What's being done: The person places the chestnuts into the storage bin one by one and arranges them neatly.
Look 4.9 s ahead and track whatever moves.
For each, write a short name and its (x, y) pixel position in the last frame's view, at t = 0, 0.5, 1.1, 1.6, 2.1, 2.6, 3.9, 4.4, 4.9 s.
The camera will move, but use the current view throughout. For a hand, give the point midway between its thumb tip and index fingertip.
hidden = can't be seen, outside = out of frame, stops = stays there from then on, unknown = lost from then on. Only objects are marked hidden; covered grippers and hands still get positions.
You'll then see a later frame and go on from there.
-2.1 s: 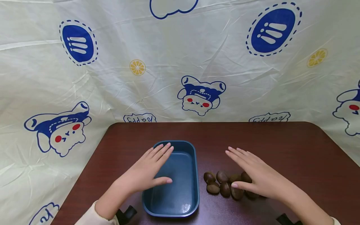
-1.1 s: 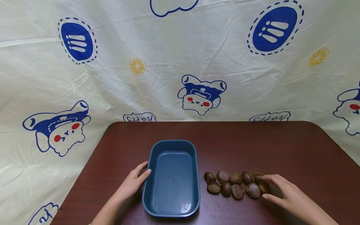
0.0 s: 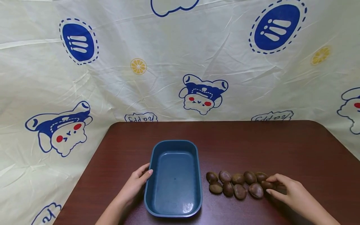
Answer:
dark brown chestnut: (268, 186) (242, 172) (189, 179) (167, 189) (160, 199) (161, 204) stops
right hand: (270, 185) (246, 172) (195, 179) (173, 191) (167, 197) (168, 199) (200, 169) (243, 170) (260, 182)

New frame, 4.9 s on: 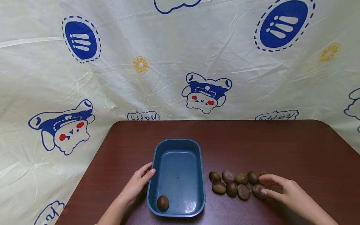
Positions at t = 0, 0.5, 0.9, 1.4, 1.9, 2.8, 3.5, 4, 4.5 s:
round greyish-brown chestnut: (259, 191) (259, 193) (259, 193) (253, 185) (223, 168) (169, 174) (162, 188) stops
right hand: (265, 183) (263, 189) (264, 190) (257, 181) (229, 166) (175, 171) (169, 184) (169, 183) (169, 178)

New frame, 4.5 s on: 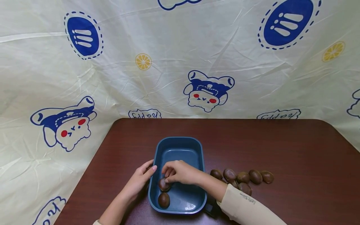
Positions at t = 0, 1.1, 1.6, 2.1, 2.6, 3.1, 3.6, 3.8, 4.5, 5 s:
brown chestnut: (245, 189) (245, 189) (244, 190) (224, 169) (184, 161) (165, 165) (166, 171) stops
right hand: (171, 176) (245, 182) (245, 186) (226, 165) (188, 159) (171, 162) (171, 168) (171, 168) (171, 166) (183, 154)

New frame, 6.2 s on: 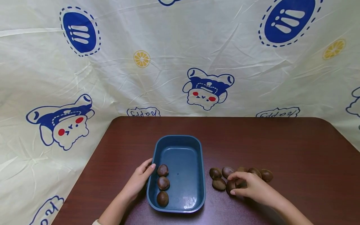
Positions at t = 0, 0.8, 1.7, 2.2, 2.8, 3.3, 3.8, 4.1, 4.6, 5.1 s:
small dark brown chestnut: (231, 186) (226, 172) (179, 147) (167, 152) (166, 159) stops
right hand: (234, 183) (228, 172) (183, 147) (171, 151) (171, 157) (174, 157) (175, 156) (177, 151) (185, 147) (210, 158)

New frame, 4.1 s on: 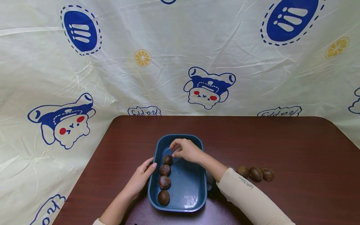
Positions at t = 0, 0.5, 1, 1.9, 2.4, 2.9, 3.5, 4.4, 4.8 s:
olive-brown chestnut: (220, 183) (220, 183) (220, 183) (219, 185) (219, 183) (212, 165) (190, 150) (172, 147) (171, 149)
right hand: (178, 150) (186, 146) (211, 157) (223, 184) (223, 181) (217, 164) (195, 149) (178, 146) (176, 147)

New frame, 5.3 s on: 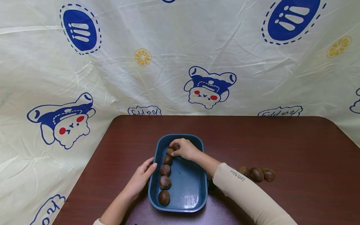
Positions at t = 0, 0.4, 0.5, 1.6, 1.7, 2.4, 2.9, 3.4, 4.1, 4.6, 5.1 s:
oval brown chestnut: (269, 175) (269, 175) (269, 175) (269, 175) (269, 175) (269, 175) (269, 175) (269, 175) (269, 174) (267, 167) (247, 159)
right hand: (176, 149) (177, 149) (177, 149) (195, 140) (200, 140) (248, 150) (272, 162) (271, 170) (270, 172) (270, 164) (251, 158)

